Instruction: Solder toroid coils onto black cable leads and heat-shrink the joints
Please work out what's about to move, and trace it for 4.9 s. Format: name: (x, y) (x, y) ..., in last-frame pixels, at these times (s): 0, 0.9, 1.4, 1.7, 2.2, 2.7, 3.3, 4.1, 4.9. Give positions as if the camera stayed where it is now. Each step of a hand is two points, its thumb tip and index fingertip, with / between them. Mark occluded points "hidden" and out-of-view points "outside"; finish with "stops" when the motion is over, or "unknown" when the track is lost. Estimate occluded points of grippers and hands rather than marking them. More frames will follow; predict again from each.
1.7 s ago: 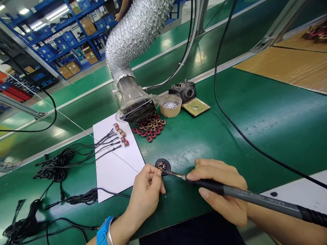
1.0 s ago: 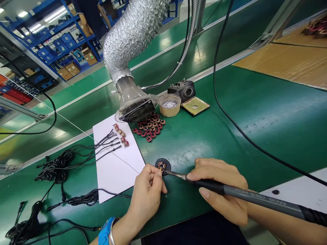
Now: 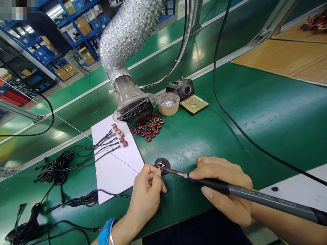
soldering iron: (243, 193) (213, 180) (206, 164) (183, 162) (179, 171) (178, 170) (179, 170) (176, 173) (178, 179)
bundled black cable: (89, 199) (82, 206) (82, 206) (86, 201) stops
thin silver solder wire: (77, 129) (63, 118) (63, 117) (69, 124) (70, 121) (70, 124) (70, 117) (67, 121) (71, 128)
left hand: (160, 169)/(161, 178) (159, 171)/(161, 177) (156, 170)/(158, 175) (155, 169)/(156, 175) (158, 173)/(159, 181) (160, 175)/(161, 182) (161, 178)/(162, 184) (156, 169)/(158, 181) (162, 170)/(160, 177)
right hand: (208, 189)/(192, 182) (204, 180)/(194, 173) (178, 157)/(170, 154) (171, 167)/(162, 161) (169, 170)/(162, 169) (166, 168)/(161, 169) (167, 169)/(161, 171) (164, 170)/(157, 172) (167, 174)/(158, 178)

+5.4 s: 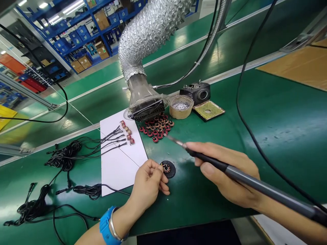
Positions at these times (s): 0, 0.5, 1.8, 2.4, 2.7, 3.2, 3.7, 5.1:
soldering iron: (238, 175) (241, 172) (243, 183) (242, 184) (243, 183) (251, 165) (222, 131) (188, 169)
copper-wound toroid coil: (166, 168) (166, 168) (166, 168) (166, 168) (166, 168) (166, 168) (166, 168) (177, 172)
thin silver solder wire: (84, 116) (86, 119) (88, 120) (89, 121) (89, 121) (85, 117) (85, 117) (78, 101)
left hand: (165, 164)/(162, 171) (166, 165)/(164, 172) (166, 164)/(164, 173) (166, 165)/(164, 172) (166, 165)/(164, 172) (166, 164)/(165, 173) (166, 165)/(165, 174) (169, 183)/(167, 169)
right hand: (201, 164)/(187, 148) (201, 168)/(193, 164) (208, 180)/(196, 172) (208, 180)/(195, 172) (209, 180)/(196, 171) (212, 157)/(203, 148) (205, 126)/(197, 116) (180, 175)/(172, 165)

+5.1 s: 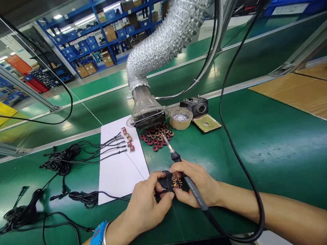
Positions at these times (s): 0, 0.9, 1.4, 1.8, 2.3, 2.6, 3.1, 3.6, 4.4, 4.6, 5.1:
soldering iron: (188, 180) (194, 175) (192, 174) (193, 174) (194, 176) (191, 177) (192, 175) (191, 176) (191, 177) stops
thin silver solder wire: (86, 107) (85, 108) (89, 104) (90, 108) (92, 105) (92, 110) (93, 111) (94, 113) stops
left hand: (168, 194)/(167, 179) (167, 189)/(169, 184) (167, 191)/(169, 192) (167, 191)/(171, 191) (168, 191)/(170, 191) (168, 188)/(169, 191) (167, 188)/(170, 190) (168, 189)/(171, 190) (170, 189)/(172, 193) stops

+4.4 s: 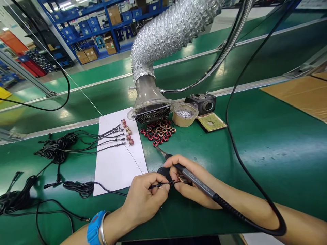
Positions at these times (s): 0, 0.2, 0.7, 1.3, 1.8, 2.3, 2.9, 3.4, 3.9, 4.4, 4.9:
left hand: (167, 186)/(169, 189) (167, 184)/(168, 189) (165, 184)/(169, 190) (165, 186)/(168, 188) (166, 184)/(168, 188) (165, 186)/(168, 189) (165, 184)/(168, 189) (163, 187)/(169, 189) (166, 188)/(169, 188) (165, 185)/(169, 183) (163, 182)/(167, 183)

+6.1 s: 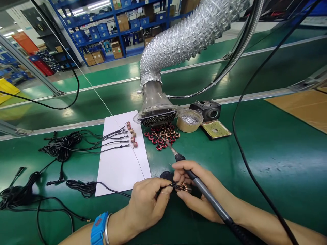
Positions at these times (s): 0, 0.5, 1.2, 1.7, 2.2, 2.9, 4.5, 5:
soldering iron: (198, 183) (201, 184) (196, 183) (199, 189) (199, 192) hidden (189, 176) (132, 162)
bundled black cable: (86, 189) (86, 188) (87, 188) (87, 188) (87, 188) (90, 190) (92, 184) (61, 158)
thin silver solder wire: (100, 98) (100, 97) (101, 97) (101, 97) (101, 98) (97, 85) (43, 105) (42, 109)
left hand: (168, 189)/(173, 186) (169, 191)/(173, 186) (169, 193)/(173, 189) (169, 192)/(174, 189) (169, 192)/(174, 192) (171, 194)/(172, 191) (71, 194)/(75, 187) (40, 165)/(45, 157)
right hand: (181, 192)/(174, 169) (182, 185)/(175, 173) (183, 193)/(171, 171) (183, 190)/(177, 181) (184, 188)/(178, 185) unknown

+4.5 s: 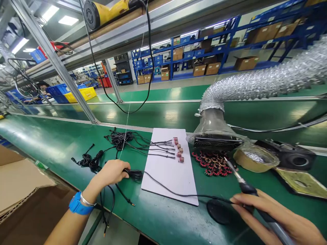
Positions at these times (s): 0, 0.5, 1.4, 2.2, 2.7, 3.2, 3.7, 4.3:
soldering iron: (262, 210) (180, 171) (180, 169) (200, 176) (277, 206) (254, 218) (251, 216) (256, 213)
bundled black cable: (133, 174) (115, 145) (115, 156) (115, 149) stops
red toroid coil: hidden hidden hidden hidden hidden (220, 204) (221, 204) (227, 204)
thin silver solder wire: (130, 105) (123, 108) (150, 101) (156, 104) (174, 96) (173, 100) (169, 108) (177, 109)
left hand: (125, 173)/(128, 169) (110, 143)/(113, 139) (122, 161)/(125, 156) (151, 163)/(151, 164) (212, 176)/(200, 166) (218, 210)/(208, 201) (217, 211)/(215, 203) (220, 197)/(214, 201)
right hand: (235, 208)/(233, 199) (178, 162)/(169, 160) (177, 160)/(170, 157) (192, 169)/(185, 165) (252, 191)/(246, 184) (244, 217)/(237, 199) (242, 218)/(234, 201) (247, 216)/(236, 196)

